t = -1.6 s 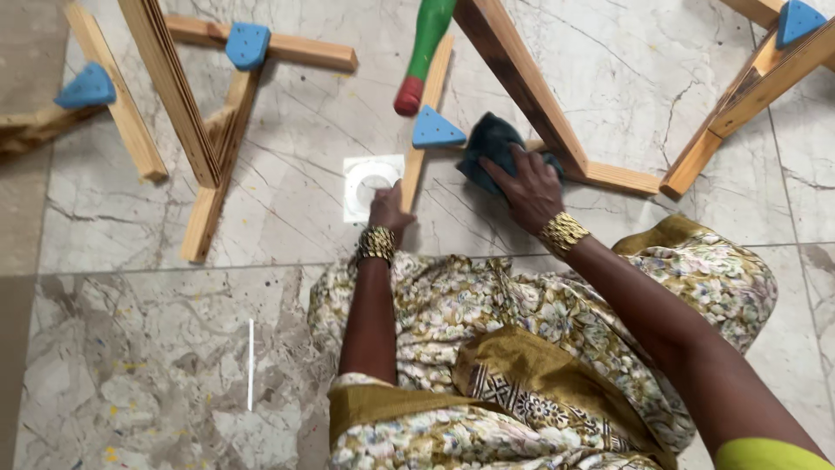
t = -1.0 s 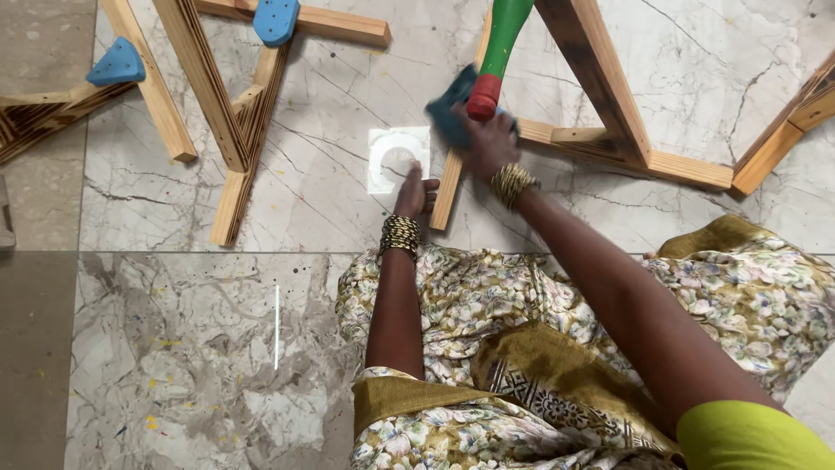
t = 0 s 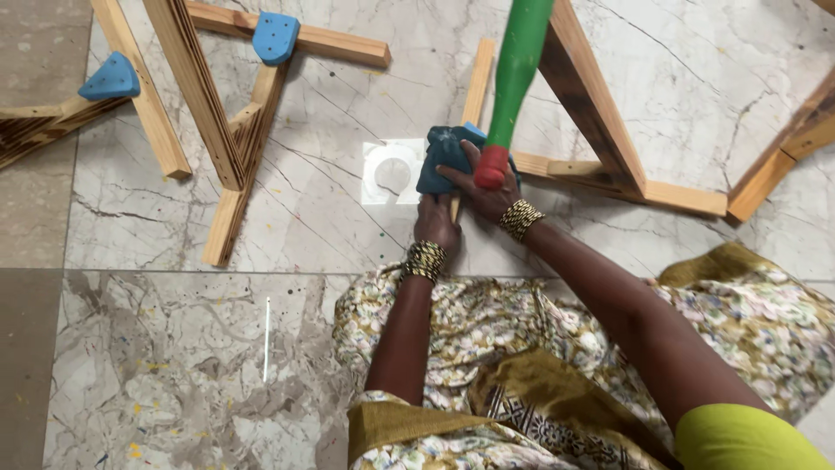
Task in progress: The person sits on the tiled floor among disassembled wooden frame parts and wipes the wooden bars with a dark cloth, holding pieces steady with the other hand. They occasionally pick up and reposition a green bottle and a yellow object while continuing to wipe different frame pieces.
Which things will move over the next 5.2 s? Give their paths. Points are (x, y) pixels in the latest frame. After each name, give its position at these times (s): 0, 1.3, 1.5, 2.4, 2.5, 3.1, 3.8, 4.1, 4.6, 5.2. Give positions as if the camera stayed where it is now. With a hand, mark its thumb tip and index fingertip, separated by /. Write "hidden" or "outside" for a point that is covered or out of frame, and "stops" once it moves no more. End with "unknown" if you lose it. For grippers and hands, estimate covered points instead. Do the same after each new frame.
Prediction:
dark teal cloth: (449, 159) (608, 222) (698, 152) (535, 11) (556, 43) (657, 192) (537, 204) (596, 189) (584, 198) (546, 217)
wooden walker frame with green handle: (574, 111) (606, 140) (606, 136) (591, 152) (587, 154) (594, 130) (731, 146) (579, 115) (555, 111) (512, 117)
left hand: (459, 223)/(452, 190) (455, 203)/(433, 165) (461, 203)/(433, 162) (452, 214)/(436, 160) (450, 212)/(434, 159) (395, 64)/(367, 19) (433, 72)/(420, 32) (358, 104)/(387, 63) (468, 194)/(460, 187) (482, 200)/(480, 200)
right hand: (459, 188)/(435, 166) (598, 244)/(591, 218) (704, 208)/(728, 150) (524, 57)/outside (543, 97)/(602, 24) (658, 215)/(662, 169) (568, 230)/(577, 185) (595, 216)/(627, 168) (581, 214)/(618, 176) (548, 230)/(577, 197)

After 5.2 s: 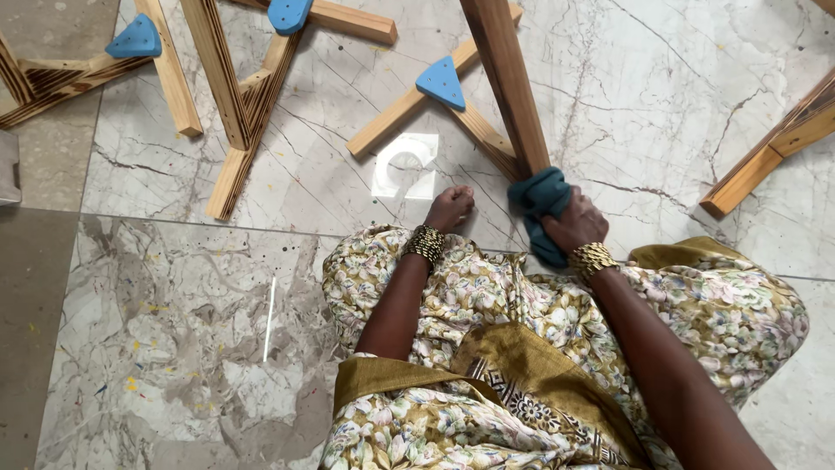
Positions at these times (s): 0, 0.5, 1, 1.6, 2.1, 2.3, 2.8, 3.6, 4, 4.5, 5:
dark teal cloth: (541, 205) (580, 174) (522, 168) (460, 126) (461, 137) (663, 135) (715, 178) (718, 181) outside (643, 51) outside
wooden walker frame with green handle: (502, 91) (570, 74) (526, 58) (435, 29) (408, 31) stops
wooden walker frame with green handle: (789, 131) (789, 131) (789, 131) (789, 131) (789, 131) (789, 131) outside (704, 89) (695, 100) (621, 105) (585, 119)
left hand: (479, 181)/(477, 183) (473, 180)/(471, 181) (499, 203)/(491, 193) (513, 227)/(505, 232) (486, 196)/(483, 194) (489, 196)/(486, 188) (478, 198)/(475, 193) (477, 194)/(475, 187) (477, 192)/(474, 184) (480, 130)/(460, 89) (512, 31)/(482, 23)
right hand: (542, 217)/(573, 188) (571, 183)/(616, 162) (508, 178)/(559, 154) (445, 137)/(488, 100) (465, 147)/(482, 113) (655, 149)/(713, 109) (694, 184)/(761, 195) (750, 163)/(766, 154) outside (644, 85)/(680, 14) (558, 40)/outside

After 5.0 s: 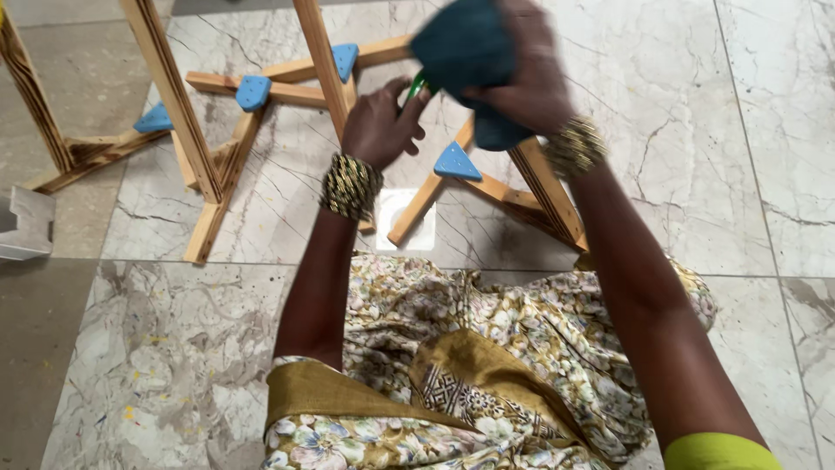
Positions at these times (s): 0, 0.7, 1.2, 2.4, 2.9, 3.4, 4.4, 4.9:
dark teal cloth: (470, 59) (552, 188) (458, 67) (525, 225) (409, 160) (428, 259) (578, 247) (534, 122)
wooden walker frame with green handle: (515, 157) (500, 136) (487, 161) (520, 135) (523, 134) (533, 131) (502, 141) (497, 139)
left hand: (428, 94)/(413, 90) (424, 89)/(408, 66) (432, 97)/(411, 69) (436, 87)/(422, 83) (460, 101)/(425, 70) (465, 93)/(435, 64) (414, 103)/(391, 64) (421, 126)/(390, 85)
right hand: (471, 98)/(496, 7) (545, 207)/(576, 171) (461, 88)/(492, 28) (527, 231)/(539, 189) (422, 184)/(422, 163) (450, 254)/(424, 250) (598, 271)/(581, 256) (530, 130)/(532, 94)

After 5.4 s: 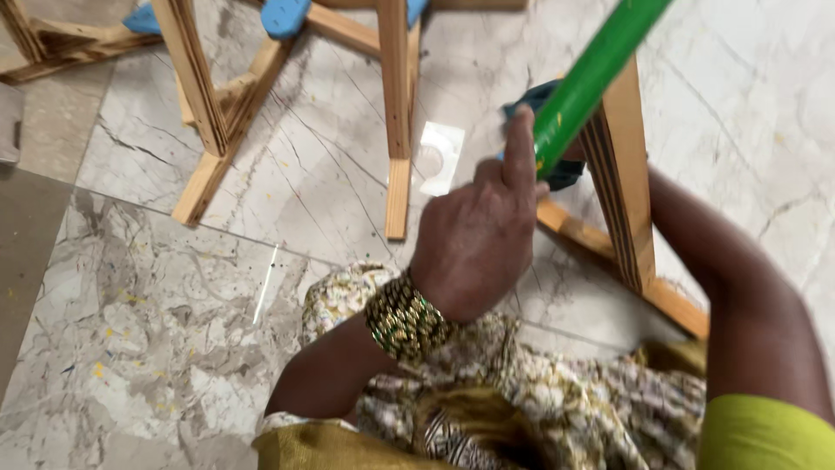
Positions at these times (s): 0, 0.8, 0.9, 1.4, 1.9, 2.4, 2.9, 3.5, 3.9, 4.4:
dark teal cloth: (541, 124) (704, 287) (698, 244) (616, 116) (664, 243) (497, 211) (484, 246) (564, 241) (545, 237) (577, 104)
wooden walker frame with green handle: (613, 183) (622, 211) (623, 199) (571, 196) (623, 188) (630, 194) (623, 193) (617, 162) (617, 162) (569, 163)
left hand: (536, 185)/(511, 105) (530, 114)/(512, 44) (534, 110)/(513, 35) (535, 110)/(506, 38) (538, 101)/(511, 35) (546, 114)/(513, 47) (548, 127)/(519, 65) (448, 151)/(494, 153) (579, 246)/(559, 204) (556, 80)/(605, 41)
right hand: (538, 138)/(522, 128) (712, 297)/(703, 261) (694, 264)/(724, 213) (583, 145)/(651, 101) (639, 259)/(706, 236) (483, 191)/(511, 139) (433, 255)/(423, 233) (592, 260)/(588, 212) (556, 285)/(560, 224) (581, 222)/(610, 193)

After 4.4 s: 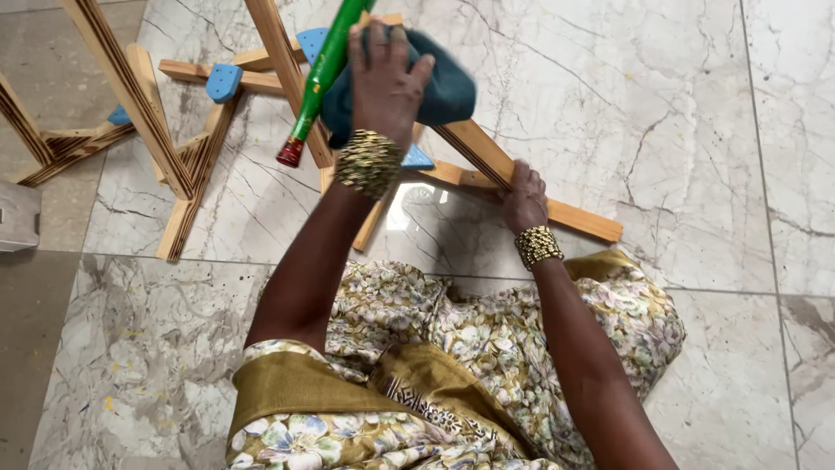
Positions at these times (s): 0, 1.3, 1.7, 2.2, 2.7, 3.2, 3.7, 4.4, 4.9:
dark teal cloth: (424, 89) (454, 175) (424, 195) (354, 59) (527, 117) (579, 123) (384, 92) (504, 101) (388, 94)
wooden walker frame with green handle: (457, 141) (527, 110) (530, 103) (509, 93) (467, 147) (457, 125) (461, 120) (468, 146) (450, 134)
left hand: (402, 75)/(422, 39) (473, 199)/(446, 143) (434, 217)/(431, 165) (375, 66)/outside (514, 114)/(548, 81) (560, 124)/(596, 91) (349, 97)/(380, 59) (487, 104)/(515, 62) (391, 107)/(388, 60)
right hand: (499, 193)/(514, 162) (435, 236)/(440, 202) (481, 218)/(466, 184) (501, 202)/(490, 168) (488, 219)/(475, 204) (484, 219)/(467, 202) (480, 218)/(464, 202) (491, 220)/(478, 207) (495, 178)/(495, 171)

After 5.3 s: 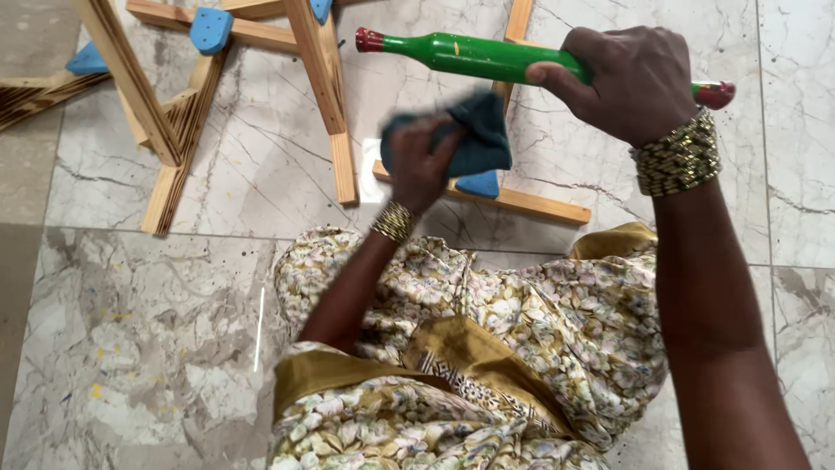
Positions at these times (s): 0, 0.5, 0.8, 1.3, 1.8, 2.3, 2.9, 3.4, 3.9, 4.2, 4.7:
dark teal cloth: (459, 136) (471, 196) (402, 169) (522, 204) (527, 134) (513, 131) (467, 209) (407, 188) (541, 247) (478, 202) (502, 164)
left hand: (453, 142)/(466, 119) (474, 196)/(502, 184) (388, 178)/(404, 152) (533, 221)/(542, 186) (508, 152)/(528, 122) (501, 128)/(513, 111) (475, 209)/(487, 202) (406, 171)/(371, 150) (537, 247)/(548, 212) (476, 194)/(472, 170) (426, 160)/(427, 155)
right hand: (541, 78)/(582, 76) (555, 93)/(601, 84) (555, 84)/(600, 74) (555, 89)/(574, 52) (545, 91)/(587, 80) (543, 102)/(591, 92) (536, 66)/(583, 63) (569, 74)/(596, 51) (582, 69)/(602, 31) (500, 167)/(561, 85) (499, 193)/(510, 138)

